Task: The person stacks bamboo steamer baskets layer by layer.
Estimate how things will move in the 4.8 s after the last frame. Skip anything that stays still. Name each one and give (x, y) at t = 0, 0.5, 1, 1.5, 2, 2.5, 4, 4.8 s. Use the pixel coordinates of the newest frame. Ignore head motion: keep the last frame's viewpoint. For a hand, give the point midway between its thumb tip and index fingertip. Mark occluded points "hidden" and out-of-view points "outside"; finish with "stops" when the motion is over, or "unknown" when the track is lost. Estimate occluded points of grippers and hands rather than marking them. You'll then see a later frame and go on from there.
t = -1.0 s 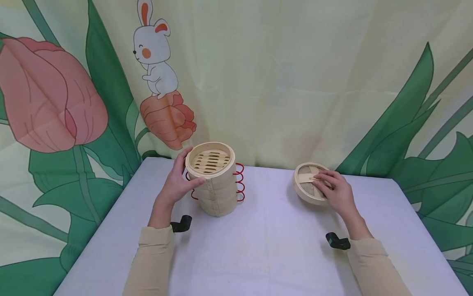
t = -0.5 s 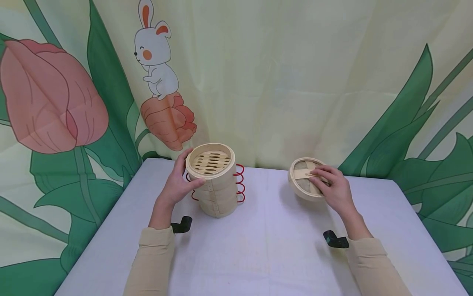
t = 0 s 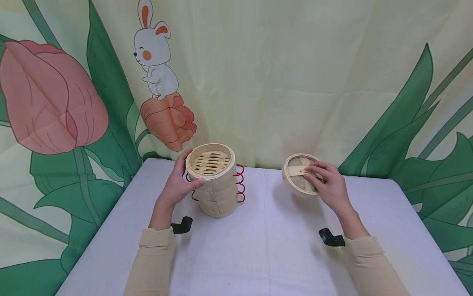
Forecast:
round bamboo steamer lid: (302, 174) (297, 171) (293, 169) (289, 165) (284, 161) (278, 158) (250, 150) (233, 150)
right hand: (310, 174) (304, 171) (300, 169) (295, 166) (291, 160) (286, 156) (256, 147) (238, 147)

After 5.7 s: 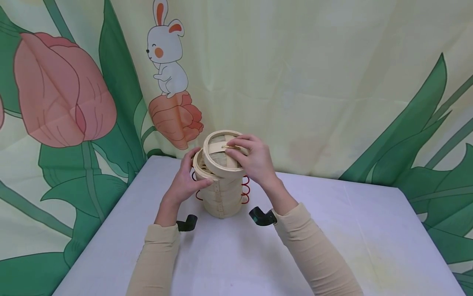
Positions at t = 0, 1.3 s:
round bamboo steamer lid: (225, 152) (213, 156)
right hand: (229, 149) (214, 150)

